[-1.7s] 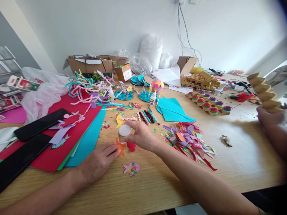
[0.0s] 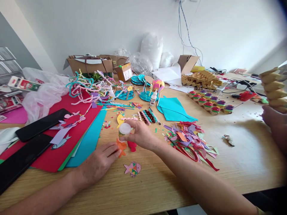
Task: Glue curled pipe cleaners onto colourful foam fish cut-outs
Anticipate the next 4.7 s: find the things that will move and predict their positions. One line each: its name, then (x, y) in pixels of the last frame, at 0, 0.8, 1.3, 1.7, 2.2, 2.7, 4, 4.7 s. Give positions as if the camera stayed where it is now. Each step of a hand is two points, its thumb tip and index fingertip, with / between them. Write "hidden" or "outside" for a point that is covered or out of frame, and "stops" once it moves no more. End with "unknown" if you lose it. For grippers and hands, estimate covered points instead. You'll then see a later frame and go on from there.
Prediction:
glue bottle with yellow-green label: (124, 133) (126, 135) (130, 129) (142, 123) (156, 122) (159, 125) (146, 142) (149, 137)
pink foam fish with confetti scales: (133, 169) (133, 169) (133, 169) (133, 169) (133, 169) (136, 168) (129, 159) (131, 161)
left hand: (116, 157)/(122, 152) (116, 157)/(121, 153) (116, 155)/(122, 153) (117, 155)/(121, 155) (119, 161)/(123, 160) (131, 171)/(133, 171) (120, 158)/(124, 151) (128, 163)/(131, 164)
right hand: (119, 139)/(124, 134) (121, 141)/(126, 135) (124, 136)/(129, 130) (137, 129)/(140, 122) (158, 123)/(155, 116) (162, 126)/(159, 119) (144, 152)/(145, 142) (146, 146)/(145, 135)

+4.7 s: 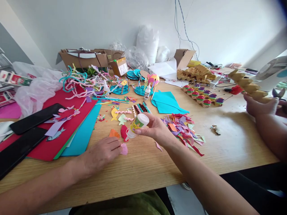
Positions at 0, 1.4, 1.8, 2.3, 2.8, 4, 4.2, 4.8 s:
glue bottle with yellow-green label: (137, 125) (143, 119) (137, 128) (132, 139) (130, 139) (133, 135) (133, 135) (136, 128)
left hand: (120, 150)/(123, 152) (112, 142)/(111, 146) (124, 161)/(124, 161) (119, 168)/(127, 157) (114, 165)/(124, 159) (118, 157)/(122, 158) (118, 157)/(121, 156) (120, 156)/(124, 156)
right hand: (134, 133)/(134, 123) (139, 123)/(141, 116) (132, 137)/(133, 128) (126, 149)/(130, 139) (125, 150)/(128, 140) (127, 145)/(130, 137) (127, 145)/(130, 136) (131, 136)/(132, 128)

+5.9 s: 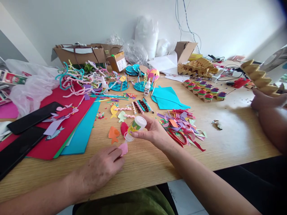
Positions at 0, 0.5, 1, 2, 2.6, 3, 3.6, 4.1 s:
glue bottle with yellow-green label: (136, 127) (136, 126) (136, 126) (144, 117) (143, 118) (137, 126) (131, 134) (130, 135)
pink foam fish with confetti scales: (123, 149) (124, 150) (123, 153) (113, 136) (116, 140) (124, 146) stops
left hand: (121, 159)/(122, 164) (118, 160)/(123, 151) (118, 154)/(119, 159) (115, 138)/(111, 142) (112, 141)/(120, 140) (123, 149)/(123, 153) (116, 161)/(126, 152) (120, 163)/(126, 153)
right hand: (130, 135)/(133, 128) (131, 134)/(133, 127) (131, 134)/(134, 126) (144, 115)/(142, 112) (142, 118)/(141, 114) (133, 133)/(135, 125) (125, 144)/(130, 136) (124, 145)/(129, 136)

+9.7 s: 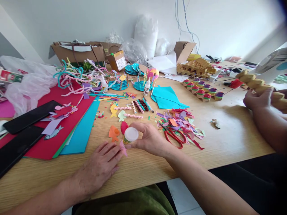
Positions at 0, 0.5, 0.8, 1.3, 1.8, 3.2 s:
glue bottle with yellow-green label: (130, 136) (130, 132) (130, 133) (129, 136) (130, 134) (148, 125)
right hand: (123, 145)/(128, 137) (124, 144)/(129, 135) (123, 145)/(128, 136) (123, 146)/(128, 137) (123, 146)/(128, 137) (155, 121)/(152, 121)

